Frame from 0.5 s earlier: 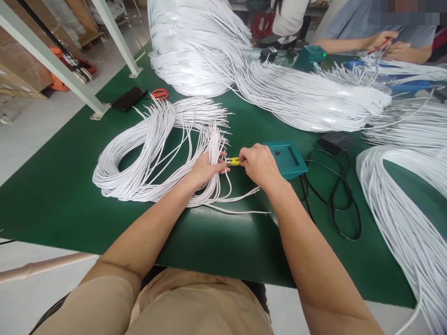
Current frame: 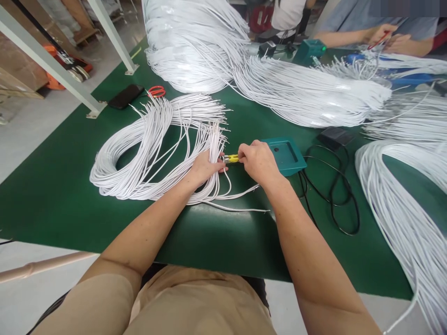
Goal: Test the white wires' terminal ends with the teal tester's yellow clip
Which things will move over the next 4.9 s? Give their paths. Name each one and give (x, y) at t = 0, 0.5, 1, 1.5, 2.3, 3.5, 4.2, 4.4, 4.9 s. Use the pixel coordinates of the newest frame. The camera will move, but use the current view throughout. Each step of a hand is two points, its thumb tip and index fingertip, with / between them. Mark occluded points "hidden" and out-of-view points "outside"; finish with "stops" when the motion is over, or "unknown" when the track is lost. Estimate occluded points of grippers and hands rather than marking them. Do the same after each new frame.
left hand: (225, 166)/(224, 156) (225, 165)/(222, 157) (226, 163)/(222, 150) (228, 165)/(223, 154) (233, 168)/(224, 164) (234, 167)/(230, 150) (230, 164)/(225, 152) (228, 165)/(223, 153) (226, 167)/(222, 157)
right hand: (245, 156)/(241, 158) (260, 147)/(264, 134) (211, 181)/(213, 183) (232, 167)/(230, 177) (232, 157)/(230, 161) (234, 153)/(233, 160) (246, 159)/(240, 158) (246, 158)/(239, 159) (246, 156)/(242, 156)

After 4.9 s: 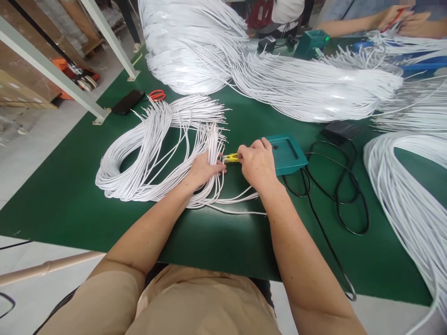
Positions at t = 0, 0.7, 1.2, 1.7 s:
right hand: (245, 155)/(240, 155) (221, 169)/(220, 173) (222, 189)/(223, 195) (224, 161)/(226, 163)

